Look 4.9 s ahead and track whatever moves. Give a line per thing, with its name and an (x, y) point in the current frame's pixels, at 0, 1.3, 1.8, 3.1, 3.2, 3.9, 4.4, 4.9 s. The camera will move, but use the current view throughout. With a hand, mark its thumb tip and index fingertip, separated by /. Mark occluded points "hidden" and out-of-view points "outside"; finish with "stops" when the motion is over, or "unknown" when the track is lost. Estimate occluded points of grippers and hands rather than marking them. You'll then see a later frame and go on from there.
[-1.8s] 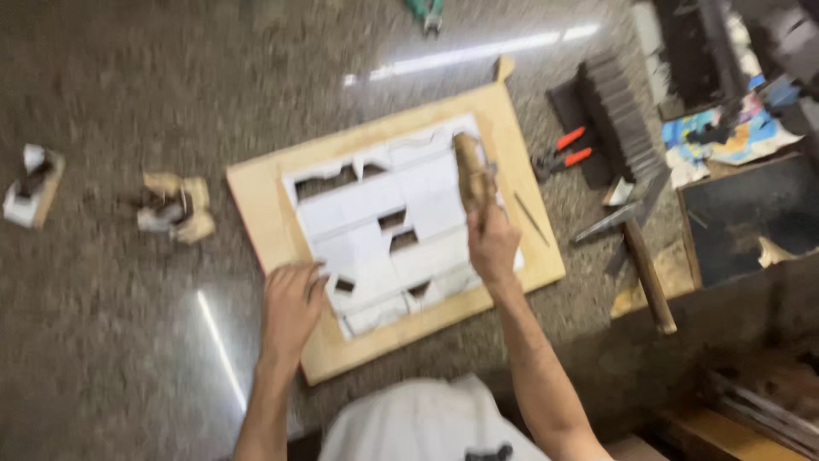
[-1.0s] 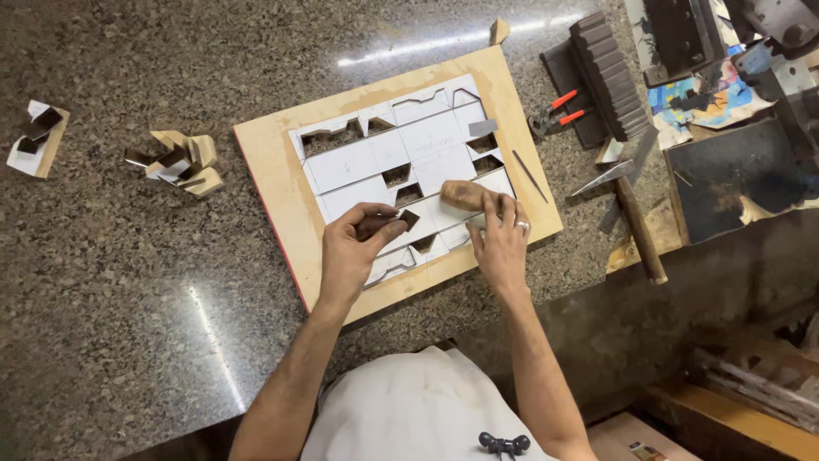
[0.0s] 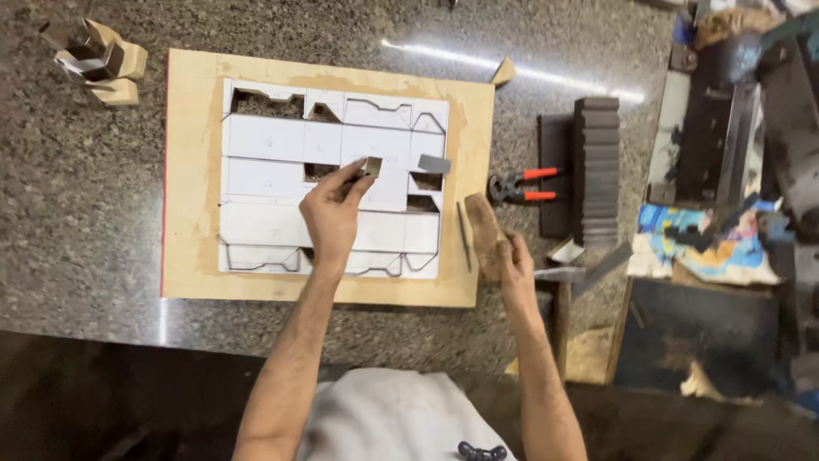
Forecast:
wooden striking block: (485, 237) (497, 187) (468, 127) (443, 138) (460, 126) (473, 130) (507, 202) (510, 191)
short steel rule piece: (370, 168) (417, 127) (416, 130) (416, 124) stops
left hand: (371, 180)/(362, 163) (421, 132)/(419, 126) (419, 133)/(415, 129) (348, 217)/(346, 210) (345, 217)/(342, 208) (373, 224)/(361, 212) (456, 291)/(424, 285) (410, 335)/(384, 344)
right hand: (503, 241)/(497, 230) (503, 199)/(512, 167) (472, 148)/(489, 100) (464, 165)/(452, 130) (467, 143)/(466, 109) (489, 158)/(491, 127) (520, 218)/(522, 191) (506, 195)/(513, 174)

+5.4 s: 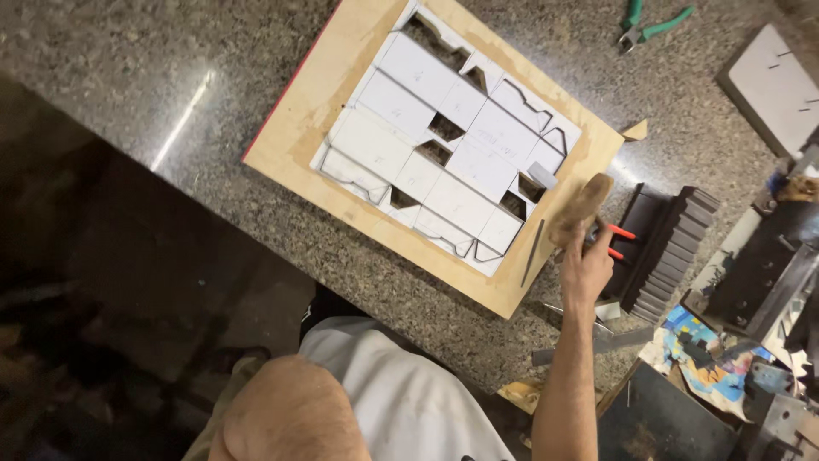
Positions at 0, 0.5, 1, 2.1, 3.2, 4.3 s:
wooden striking block: (580, 211) (566, 229) stops
paper-faced plywood cutout: hidden hidden outside (359, 193) (390, 57) (407, 32)
bent steel rule piece: hidden hidden hidden hidden (310, 29) (313, 4)
left hand: (429, 254)/(397, 259) outside outside (338, 185)/(355, 169) (295, 31)/(314, 11) (308, 18)/outside
right hand: (580, 226)/(596, 220) (519, 236)/(534, 230) (465, 280)/(488, 274) (349, 187)/(381, 163) (398, 86)/(416, 61) (428, 59)/(426, 29)

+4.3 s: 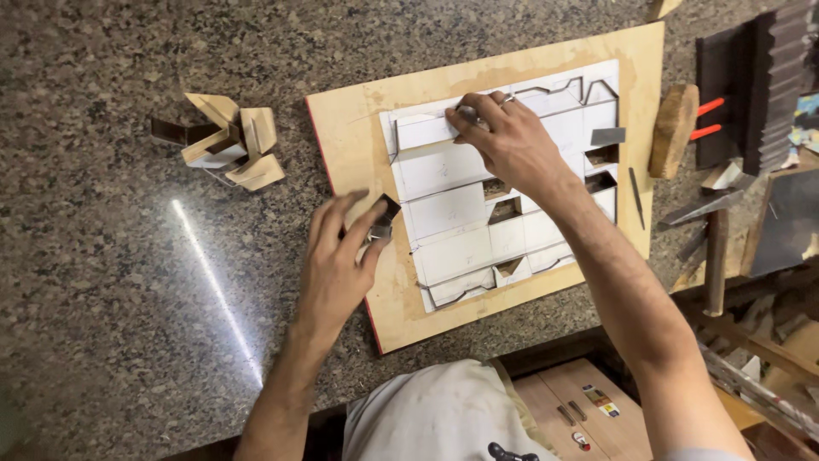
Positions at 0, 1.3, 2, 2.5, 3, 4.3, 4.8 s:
wooden striking block: (673, 131) (673, 131) (673, 131) (673, 131) (673, 131) (677, 145) (518, 194)
bent steel rule piece: (376, 234) hidden (376, 253) (391, 253) (397, 241) (388, 212) (405, 184)
bent steel rule piece: (381, 229) hidden (390, 242) (399, 273) (392, 249) stops
left hand: (386, 241)/(381, 206) (421, 151)/(419, 126) (377, 260)/(370, 241) (386, 292)/(386, 279) (402, 250)/(386, 232) (379, 216)/(372, 205) (395, 192)/(397, 172)
right hand: (471, 138)/(450, 116) (442, 153)/(450, 128) (410, 256)/(409, 233) (427, 296)/(430, 269) (572, 263)/(578, 244) (687, 168)/(702, 151) (555, 220)/(542, 200)

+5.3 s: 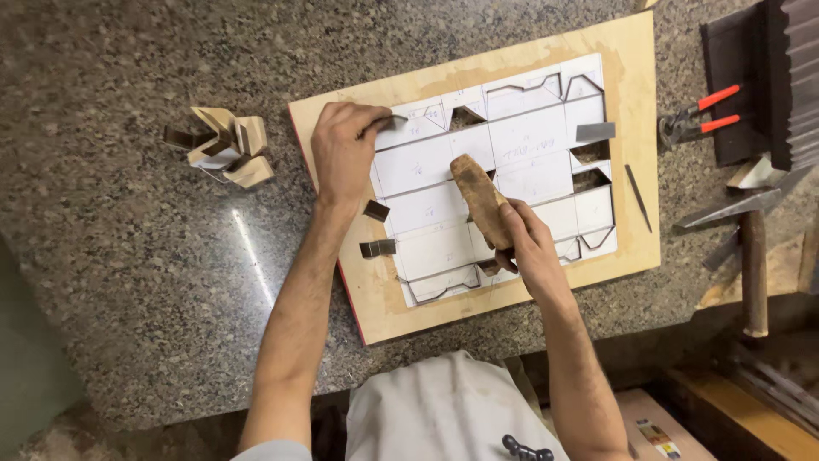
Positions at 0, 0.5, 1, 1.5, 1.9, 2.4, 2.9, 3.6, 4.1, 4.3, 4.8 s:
wooden striking block: (482, 202) (476, 183) (433, 130) (455, 119) (435, 109) (426, 116) (448, 108) (409, 138) (398, 150) (451, 132) (493, 229)
bent steel rule piece: (390, 120) (391, 117) (392, 114) (387, 125) (390, 116) (383, 132) (377, 129) (373, 119) stops
left hand: (380, 120)/(384, 107) (374, 119)/(385, 108) (371, 121)/(383, 112) (367, 121)/(375, 109) (362, 126)/(368, 107) (365, 124)/(367, 106) (368, 128)/(359, 99) (326, 147)/(326, 121) (321, 148)/(326, 137) (322, 147)/(325, 136) (347, 220)/(346, 199)
right hand: (506, 206)/(492, 202) (480, 206)/(486, 184) (433, 171)/(459, 133) (429, 151)/(452, 114) (415, 146)/(434, 108) (410, 153)/(422, 108) (437, 153)/(464, 120) (404, 172)/(410, 128) (403, 173)/(419, 140) (440, 174)/(460, 137) (491, 252)/(506, 215)

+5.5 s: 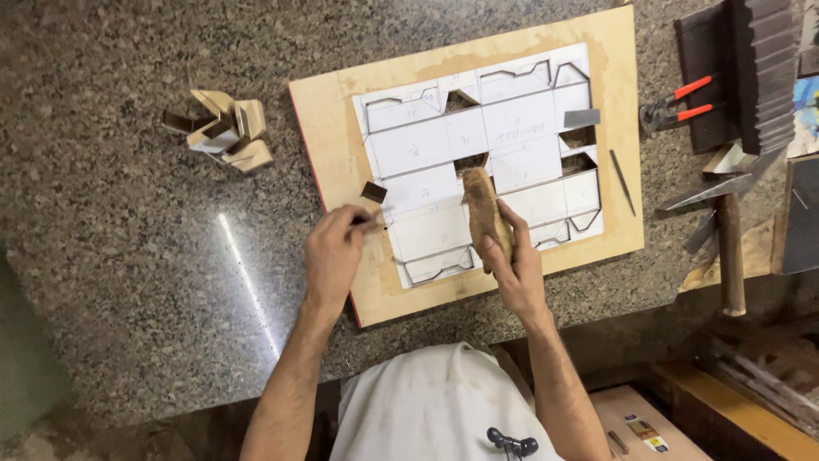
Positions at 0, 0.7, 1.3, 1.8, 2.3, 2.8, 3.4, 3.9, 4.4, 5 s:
wooden striking block: (486, 218) (488, 213) (477, 202) (490, 209) (488, 206) (473, 123) (443, 125) (491, 132) (462, 208) (468, 227)
bent steel rule piece: (371, 222) (424, 102) (412, 99) (413, 98) (424, 100) (418, 104) stops
short steel rule piece: (374, 192) (374, 192) (374, 192) (374, 192) (374, 192) (374, 192) (374, 192) (380, 196) (377, 202) (404, 151)
left hand: (364, 221)/(363, 210) (409, 108)/(413, 98) (424, 116)/(412, 92) (408, 100)/(410, 86) (414, 104)/(420, 98) (409, 104)/(408, 91) (368, 119)/(359, 100) (374, 211)/(370, 193) (378, 204)/(370, 192) (398, 156)/(398, 145)
right hand: (489, 239)/(501, 204) (490, 233)/(501, 197) (485, 229)/(494, 191) (493, 231)/(504, 195) (491, 229)/(503, 192) (457, 155)/(490, 116) (448, 164)/(455, 125) (492, 164)/(504, 133) (472, 225)/(474, 199) (483, 237)/(479, 212)

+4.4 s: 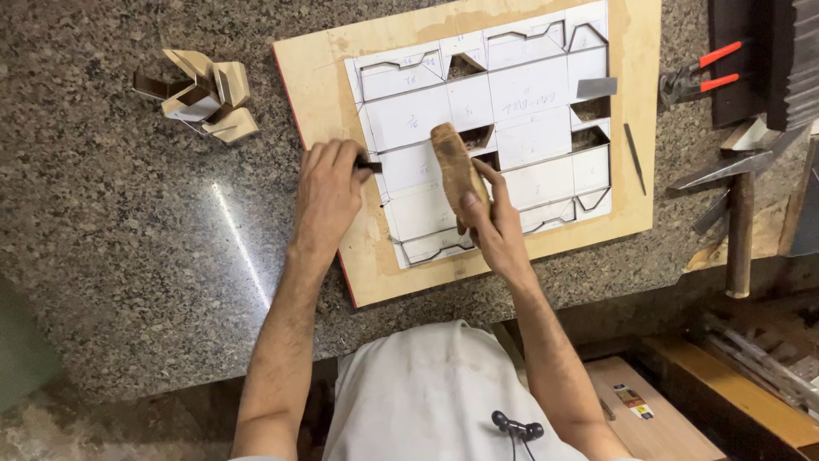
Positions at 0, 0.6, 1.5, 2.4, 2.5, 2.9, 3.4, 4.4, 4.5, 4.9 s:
wooden striking block: (461, 177) (466, 199) (549, 180) (579, 127) (577, 127) (526, 62) (512, 74) (477, 83) (493, 86) (532, 75)
short steel rule piece: (369, 166) (397, 111) (484, 69) (500, 44) (499, 45) (494, 50) (482, 70) (476, 76) stops
left hand: (368, 169)/(361, 155) (390, 117)/(391, 104) (451, 80)/(444, 71) (468, 74)/(460, 72) (469, 73)/(461, 71) (462, 73)/(457, 71) (460, 74)/(453, 72) (347, 196)/(334, 186) stops
right hand: (471, 196)/(475, 166) (481, 211)/(479, 182) (568, 184)/(554, 153) (598, 141)/(585, 108) (597, 142)/(583, 110) (534, 103)/(551, 48) (532, 108)/(532, 54) (514, 123)/(497, 94) (518, 123)/(515, 78) (537, 110)/(555, 75)

